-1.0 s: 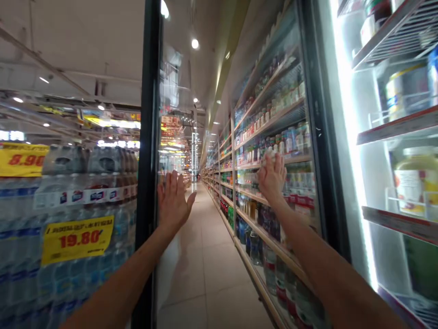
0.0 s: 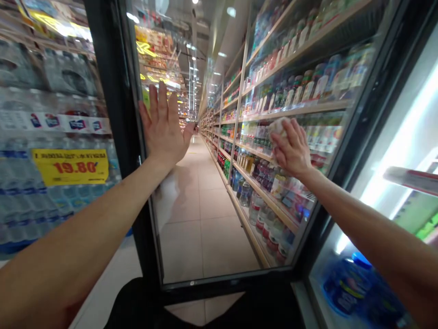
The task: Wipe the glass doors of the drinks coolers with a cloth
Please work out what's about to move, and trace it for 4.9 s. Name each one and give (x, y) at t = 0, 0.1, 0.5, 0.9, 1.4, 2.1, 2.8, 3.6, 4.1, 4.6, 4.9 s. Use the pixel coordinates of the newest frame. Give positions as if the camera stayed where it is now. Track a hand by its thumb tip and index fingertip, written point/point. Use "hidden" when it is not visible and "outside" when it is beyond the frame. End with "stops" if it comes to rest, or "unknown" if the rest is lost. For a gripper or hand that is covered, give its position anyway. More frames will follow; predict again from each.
white cleaning cloth: (281, 130) (320, 125) (323, 109) (200, 60) (171, 173) (246, 139) (266, 143) (260, 159) (288, 157) (323, 171) (278, 177)
left hand: (197, 125)/(173, 95) (197, 127)/(175, 97) (198, 142)/(183, 115) (185, 176)/(181, 150) (164, 184)/(153, 158) (193, 165)/(184, 142) (214, 160)/(212, 137) (215, 163)/(212, 143) (217, 173)/(214, 154) (216, 175)/(214, 155) (212, 189)/(213, 172)
right hand: (284, 143)/(282, 127) (302, 137)/(306, 121) (301, 120)/(309, 103) (201, 97)/(190, 71) (172, 187)/(157, 173) (245, 153)/(239, 138) (274, 154)/(267, 142) (264, 172)/(258, 160) (274, 168)/(275, 153) (305, 178)/(318, 163) (271, 189)/(270, 176)

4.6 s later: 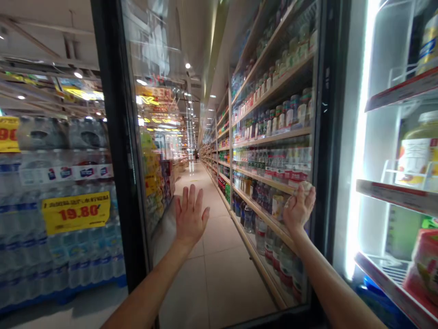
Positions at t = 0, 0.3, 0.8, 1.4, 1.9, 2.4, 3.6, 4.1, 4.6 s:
white cleaning cloth: (302, 192) (264, 202) (280, 202) (272, 211) (260, 221) (226, 230) (199, 248) (190, 204) (196, 212)
left hand: (206, 208)/(202, 191) (203, 223)/(203, 206) (203, 230)/(203, 214) (204, 230)/(203, 213) (204, 229)/(203, 214) (200, 236)/(202, 220) (194, 255)/(207, 251) (185, 223)/(198, 213) (189, 224)/(204, 216)
right hand: (289, 200)/(296, 186) (260, 215)/(255, 203) (272, 210)/(273, 197) (266, 223)/(265, 209) (260, 233)/(256, 220) (233, 238)/(222, 229) (247, 225)/(249, 210) (247, 217)/(248, 202) (255, 216)/(252, 201)

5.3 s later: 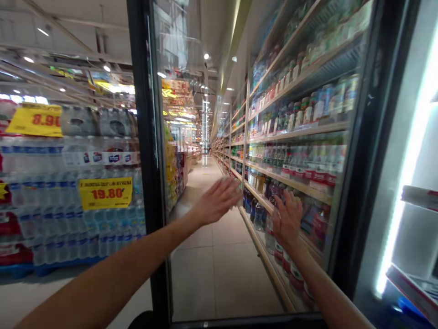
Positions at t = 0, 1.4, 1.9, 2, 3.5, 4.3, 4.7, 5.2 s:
white cleaning cloth: (233, 189) (262, 174) (269, 197) (271, 206) (315, 192) (238, 152) (199, 124) (192, 138)
left hand: (229, 208)/(241, 198) (258, 194)/(271, 186) (262, 204)/(276, 199) (265, 211)/(280, 207) (307, 196)/(316, 193) (238, 169)/(251, 162) (206, 143)/(211, 129) (194, 149)/(202, 136)
right hand: (275, 213)/(276, 197) (287, 205)/(293, 189) (294, 207)/(299, 191) (294, 207)/(301, 191) (329, 205)/(339, 188) (279, 172)/(283, 154) (268, 169)/(272, 151) (258, 167)/(260, 147)

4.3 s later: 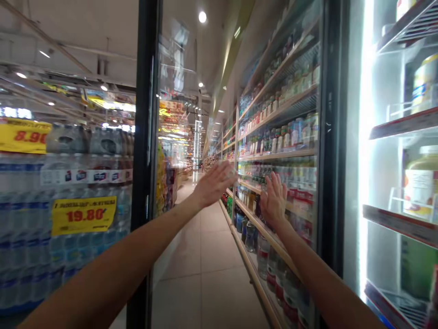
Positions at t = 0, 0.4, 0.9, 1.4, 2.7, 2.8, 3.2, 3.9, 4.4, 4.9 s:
white cleaning cloth: (227, 173) (191, 148) (185, 160) (220, 163) (226, 158) (253, 157) (237, 159) (267, 159) (248, 162) (258, 163)
left hand: (227, 188)/(238, 181) (197, 164)/(203, 152) (186, 170)/(194, 159) (218, 173)/(229, 166) (210, 181)/(204, 157) (211, 182)/(205, 159) (211, 181)/(205, 159) (212, 181)/(205, 158) (212, 181)/(205, 159) (213, 181)/(209, 160)
right hand: (263, 191)/(265, 175) (253, 188)/(255, 172) (244, 187)/(245, 169) (252, 185)/(253, 169) (225, 167)/(223, 154) (251, 167)/(249, 155) (236, 171)/(233, 157) (266, 173)/(263, 160) (250, 176)/(245, 163) (257, 177)/(252, 164)

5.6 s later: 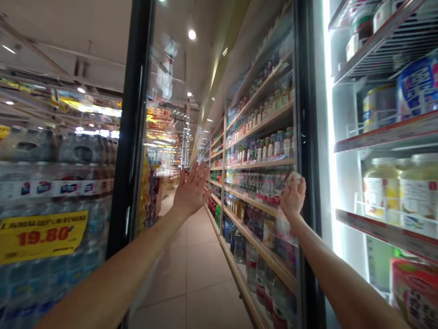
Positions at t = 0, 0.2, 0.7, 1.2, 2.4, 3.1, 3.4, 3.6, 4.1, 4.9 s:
white cleaning cloth: (294, 181) (246, 181) (228, 183) (232, 190) (222, 161) (251, 194) (262, 194) (256, 197) (268, 205) (248, 223)
left hand: (211, 189)/(210, 168) (211, 188)/(210, 168) (212, 189)/(210, 168) (212, 189)/(210, 169) (184, 190)/(181, 170) (198, 198)/(198, 178) (201, 203)/(200, 182) (202, 208)/(202, 188) (204, 215)/(204, 195) (204, 222)/(205, 202)
right hand: (287, 187)/(290, 174) (249, 195)/(242, 184) (231, 197)/(223, 186) (237, 204)/(229, 193) (217, 176)/(214, 161) (251, 206)/(246, 194) (258, 207)/(257, 193) (255, 210)/(250, 198) (261, 217)/(259, 202) (248, 236)/(242, 223)

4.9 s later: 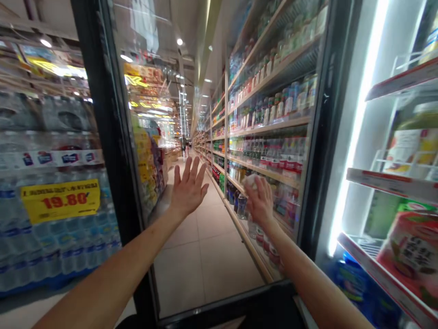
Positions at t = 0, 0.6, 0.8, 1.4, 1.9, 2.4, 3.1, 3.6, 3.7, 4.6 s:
white cleaning cloth: (251, 185) (275, 173) (231, 195) (273, 185) (278, 194) (271, 199) (255, 195) (222, 185) (194, 212) (150, 223)
right hand: (251, 196)/(245, 184) (266, 187)/(268, 172) (236, 208)/(226, 198) (265, 197)/(266, 183) (269, 205)/(271, 192) (263, 212)/(264, 199) (249, 207)/(246, 194) (220, 205)/(211, 192) (205, 222)/(191, 216) (152, 233)/(138, 231)

